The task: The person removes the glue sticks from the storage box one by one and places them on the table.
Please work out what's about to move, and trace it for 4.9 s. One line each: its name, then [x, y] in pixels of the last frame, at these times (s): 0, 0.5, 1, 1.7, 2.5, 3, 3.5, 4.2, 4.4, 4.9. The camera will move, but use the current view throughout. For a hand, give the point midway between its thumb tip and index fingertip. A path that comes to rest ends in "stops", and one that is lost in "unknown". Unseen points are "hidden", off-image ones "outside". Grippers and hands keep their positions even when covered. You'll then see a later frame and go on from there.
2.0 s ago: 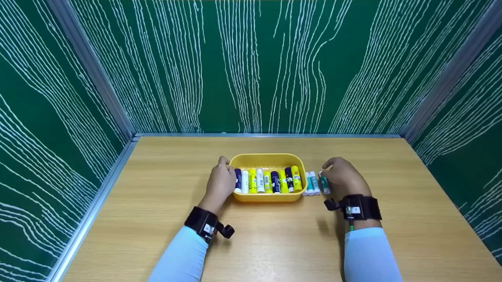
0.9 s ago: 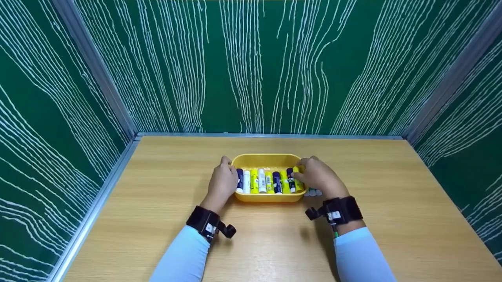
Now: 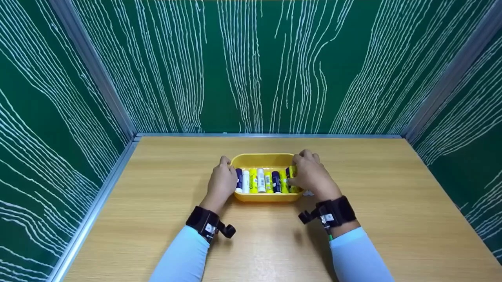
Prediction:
large yellow glue stick: [294, 177] hidden hidden [309, 165] [334, 178] [330, 181] stops
right hand: [300, 173] [293, 174] [295, 170] [314, 155] [340, 167] [338, 171] stops

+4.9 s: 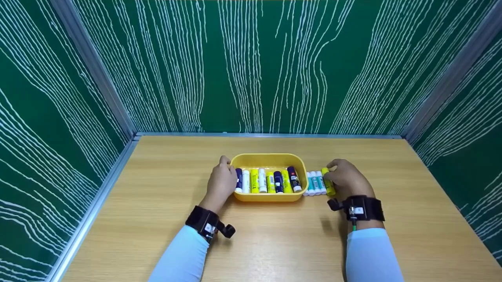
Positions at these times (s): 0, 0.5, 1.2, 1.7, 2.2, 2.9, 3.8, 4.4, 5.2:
dark blue glue stick: [278, 182] [278, 182] [278, 182] [278, 182] [277, 181] [277, 182] [276, 179] [298, 164] [338, 175]
right hand: [336, 171] [337, 167] [303, 161] [288, 173] [284, 177] [284, 177] [281, 173] [304, 153] [345, 164]

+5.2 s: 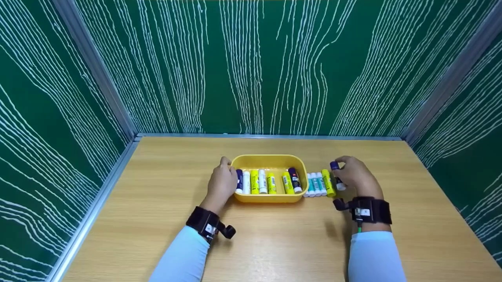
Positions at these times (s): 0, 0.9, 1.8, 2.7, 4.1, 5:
right hand: [345, 165] [343, 171] [343, 171] [345, 169] [281, 175] [292, 172]

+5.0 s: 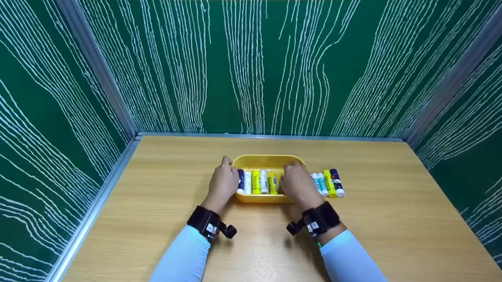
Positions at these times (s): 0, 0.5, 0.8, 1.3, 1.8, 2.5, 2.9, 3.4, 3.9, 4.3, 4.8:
dark blue glue stick: hidden hidden [284, 182] [283, 183] [283, 181] [291, 176] [305, 169] [323, 166] [341, 171] [345, 178] [344, 182]
right hand: [293, 173] [296, 174] [294, 178] [293, 179] [290, 176] [297, 165] [311, 157] [328, 155] [348, 159] [354, 168] [353, 173]

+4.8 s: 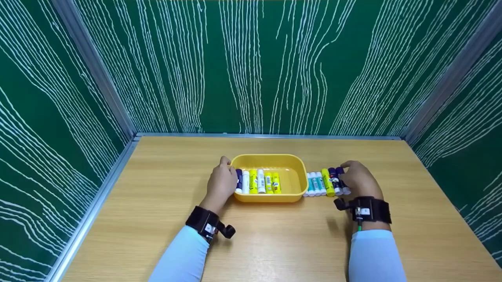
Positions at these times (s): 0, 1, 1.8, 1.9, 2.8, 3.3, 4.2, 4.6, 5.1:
small yellow glue stick: [276, 183] [276, 183] [276, 183] [276, 183] [276, 183] [275, 182] [276, 182] [276, 179] [305, 157]
right hand: [352, 171] [353, 169] [324, 154] [315, 156] [285, 174] [283, 177] [283, 178] [283, 174] [312, 152]

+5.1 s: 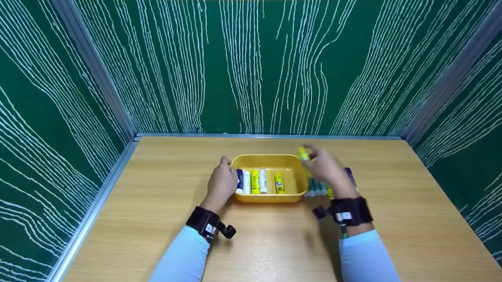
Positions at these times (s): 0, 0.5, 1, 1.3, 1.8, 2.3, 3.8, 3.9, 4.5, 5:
small yellow glue stick: [305, 157] [362, 163] [359, 178] [350, 178] stops
right hand: [312, 152] [373, 159] [371, 173] [360, 170] [357, 170] [357, 169] [364, 172] stops

